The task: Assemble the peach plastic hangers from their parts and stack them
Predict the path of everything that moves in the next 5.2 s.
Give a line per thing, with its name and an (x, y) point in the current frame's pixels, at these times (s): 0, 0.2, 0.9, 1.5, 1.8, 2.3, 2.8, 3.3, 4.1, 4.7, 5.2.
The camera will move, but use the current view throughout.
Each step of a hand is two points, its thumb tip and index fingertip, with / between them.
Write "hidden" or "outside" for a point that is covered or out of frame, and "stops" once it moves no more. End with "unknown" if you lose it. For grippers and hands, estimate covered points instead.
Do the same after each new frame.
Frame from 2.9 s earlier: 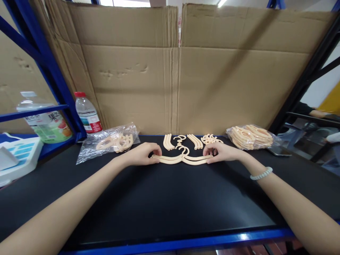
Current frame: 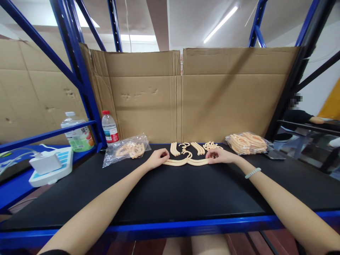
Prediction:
peach plastic hanger hook: hidden hidden hidden hidden hidden (184, 145) (186, 134) (197, 155) (193, 152) stops
curved peach plastic hanger arm: hidden hidden hidden hidden hidden (173, 150) (175, 149) (181, 155) (176, 158) (175, 160) (177, 161)
left hand: (169, 157)/(168, 158) (169, 157)/(168, 158) (170, 157)/(169, 158) (169, 154)/(170, 152) (168, 154)/(173, 150) (171, 155)/(174, 154) (171, 151)/(173, 152) (184, 160)/(184, 164) (183, 162)/(180, 160) (182, 162)/(178, 161) (184, 163)/(180, 163)
right hand: (208, 164)/(207, 161) (208, 163)/(208, 160) (207, 163)/(207, 160) (205, 148)/(205, 150) (195, 146)/(193, 147) (187, 146)/(185, 147) (187, 134)/(187, 136) (196, 153)/(195, 154) (193, 159)/(195, 152) (191, 160)/(192, 163) (190, 160)/(192, 164)

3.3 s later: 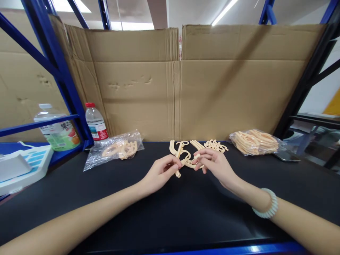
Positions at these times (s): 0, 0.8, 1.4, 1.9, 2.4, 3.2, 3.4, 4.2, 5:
peach plastic hanger hook: (197, 157) (193, 153) (196, 153) (193, 155) (194, 155) (196, 156) (196, 156) (189, 155) (186, 154)
curved peach plastic hanger arm: (178, 158) (171, 162) (170, 164) (172, 166) (172, 166) (172, 165) (172, 165) (171, 160) (169, 159)
left hand: (181, 165)/(181, 168) (180, 167)/(176, 163) (179, 166)/(174, 165) (181, 168)/(176, 168) (182, 170)/(178, 170) (184, 171)/(180, 170) (185, 171)/(180, 168) (188, 171)/(184, 168) (185, 170)/(183, 163)
right hand: (196, 155)/(195, 156) (192, 163)/(194, 154) (190, 165)/(191, 167) (189, 164)/(191, 168) (189, 165)/(193, 169) (188, 166)/(194, 169) (188, 167)/(193, 170) (201, 151)/(199, 150) (202, 148)/(200, 148)

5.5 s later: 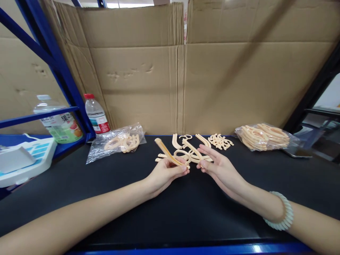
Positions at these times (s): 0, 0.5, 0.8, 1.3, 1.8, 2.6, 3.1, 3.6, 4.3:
peach plastic hanger hook: (184, 154) (185, 161) (188, 154) (186, 158) (186, 159) (184, 157) (191, 152) (189, 144) (191, 151)
curved peach plastic hanger arm: (171, 157) (165, 165) (172, 158) (170, 159) (171, 158) (171, 155) (169, 154) (169, 155) (175, 165)
curved peach plastic hanger arm: (195, 152) (203, 147) (207, 151) (203, 149) (201, 155) (200, 160) (208, 159) (205, 159) (207, 164)
left hand: (189, 169)/(186, 164) (190, 171)/(186, 168) (192, 171)/(186, 161) (190, 171)/(185, 169) (191, 176)/(187, 173) (190, 172)/(185, 169) (187, 164)/(184, 164) (167, 153)/(165, 151) (166, 163)/(165, 166)
right hand: (199, 162)/(199, 146) (195, 164)/(196, 162) (197, 163)/(194, 161) (194, 164)/(192, 161) (193, 171)/(191, 167) (189, 175)/(189, 173) (193, 172)/(193, 167) (211, 160)/(214, 159) (213, 163)/(213, 162)

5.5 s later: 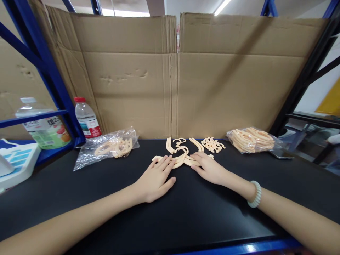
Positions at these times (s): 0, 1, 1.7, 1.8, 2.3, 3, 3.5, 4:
left hand: (176, 178)/(177, 161) (175, 185)/(183, 184) (174, 184)/(180, 185) (174, 184)/(180, 185) (173, 183)/(180, 185) (173, 182)/(181, 185) (173, 183)/(180, 185) (162, 146)/(168, 144)
right hand: (193, 166)/(188, 158) (190, 184)/(183, 182) (190, 185)/(186, 184) (190, 184)/(186, 183) (190, 185)/(186, 184) (190, 185)/(185, 184) (189, 185)/(184, 183) (190, 140)/(186, 140)

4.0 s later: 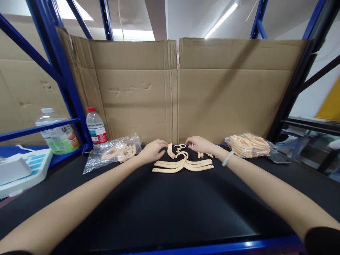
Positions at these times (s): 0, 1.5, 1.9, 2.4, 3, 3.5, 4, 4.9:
peach plastic hanger hook: (182, 146) (190, 169) (190, 170) (196, 158) (195, 160) (193, 160) (194, 164) (196, 159)
curved peach plastic hanger arm: (169, 151) (167, 160) (167, 165) (167, 169) (167, 171) (168, 173) (168, 174) (170, 165)
left hand: (164, 151)/(169, 149) (165, 174)/(179, 172) (172, 178)/(176, 180) (176, 178)/(179, 179) (175, 177)/(178, 179) (177, 181)/(181, 183) (178, 182)/(180, 184) (182, 172)/(180, 171)
right hand: (190, 146)/(186, 146) (192, 164)/(190, 164) (188, 169)/(189, 166) (189, 171)/(191, 160) (188, 171)/(188, 172) (187, 171)/(189, 174) (185, 175)/(190, 175) (187, 170)/(190, 172)

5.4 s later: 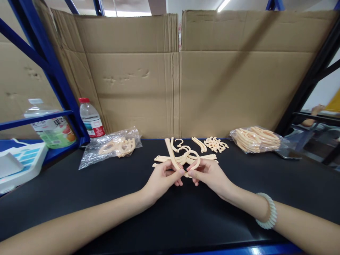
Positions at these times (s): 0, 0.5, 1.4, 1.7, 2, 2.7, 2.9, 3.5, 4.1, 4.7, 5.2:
peach plastic hanger hook: (196, 159) (186, 156) (186, 155) (186, 155) (182, 156) (180, 160) (180, 162) (179, 164) (179, 164) (181, 155) (173, 142)
curved peach plastic hanger arm: (173, 159) (172, 160) (169, 160) (169, 160) (168, 158) (168, 160) (168, 161) (168, 163) (168, 161) (168, 158) (157, 152)
curved peach plastic hanger arm: (199, 144) (200, 143) (200, 141) (193, 154) (193, 156) (202, 151) (197, 156) (195, 166) (192, 165) (196, 157) (197, 158)
left hand: (188, 171)/(184, 171) (188, 171)/(184, 172) (186, 170)/(183, 169) (186, 172)/(183, 170) (187, 175)/(184, 169) (188, 177)/(183, 174) (189, 179)/(184, 174) (186, 181)/(183, 177) (186, 178)/(181, 174) (187, 173)/(184, 170) (165, 155)/(165, 153)
right hand: (187, 173)/(189, 172) (202, 146)/(202, 151) (206, 138)/(203, 138) (202, 153)/(198, 153) (199, 160)/(196, 149) (192, 168)/(191, 163) (190, 172)/(188, 165) (189, 178)/(188, 175) (185, 179)/(186, 176) (187, 173)/(190, 170) (197, 159)/(199, 158)

